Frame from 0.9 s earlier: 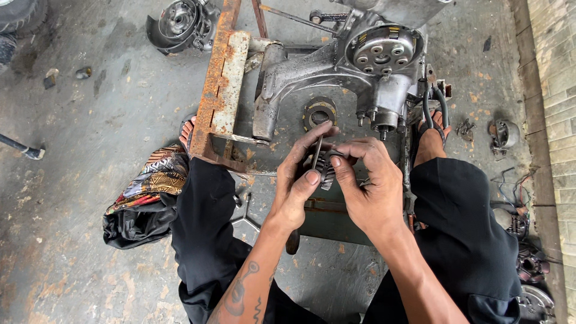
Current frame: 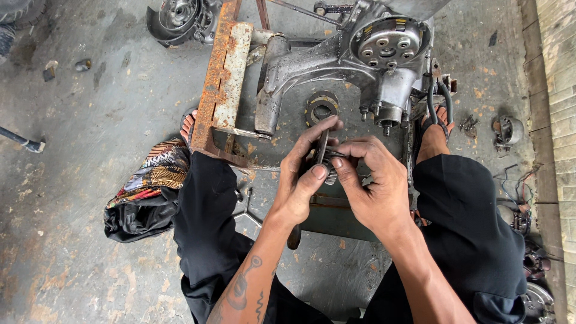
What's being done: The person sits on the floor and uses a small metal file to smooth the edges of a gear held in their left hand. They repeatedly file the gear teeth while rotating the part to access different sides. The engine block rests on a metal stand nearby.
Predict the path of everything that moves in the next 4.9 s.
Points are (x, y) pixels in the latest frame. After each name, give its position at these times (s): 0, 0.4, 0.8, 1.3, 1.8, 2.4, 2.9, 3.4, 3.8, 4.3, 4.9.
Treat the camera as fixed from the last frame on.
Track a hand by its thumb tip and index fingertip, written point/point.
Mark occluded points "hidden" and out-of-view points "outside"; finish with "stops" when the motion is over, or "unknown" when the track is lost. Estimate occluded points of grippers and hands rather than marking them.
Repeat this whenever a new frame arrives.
metal gear with disc plate: (323, 161) (326, 160) (323, 158) (322, 157) (324, 160) (328, 162) (347, 171) (312, 157) (316, 158) (318, 159) (321, 160)
small thin metal file: (337, 154) (342, 155) (337, 154) (334, 155) (341, 153) (361, 143) (384, 148) (335, 152) (330, 156) (329, 158) (335, 153)
left hand: (324, 171)/(334, 118) (324, 169)/(333, 117) (320, 163)/(329, 116) (322, 162)/(327, 119) (319, 181)/(329, 120) (330, 176)/(333, 119) (312, 177)/(350, 129) (298, 161)/(312, 113) (307, 158)/(323, 112) (312, 153)/(321, 118) (315, 159)/(327, 117)
right hand: (337, 153)/(334, 150) (344, 155)/(336, 155) (335, 154)/(336, 147) (334, 157)/(329, 153) (341, 154)/(339, 148) (369, 147)/(359, 144) (386, 154)/(377, 151) (337, 154)/(340, 149) (327, 156)/(327, 148) (330, 160)/(324, 155) (336, 155)/(336, 148)

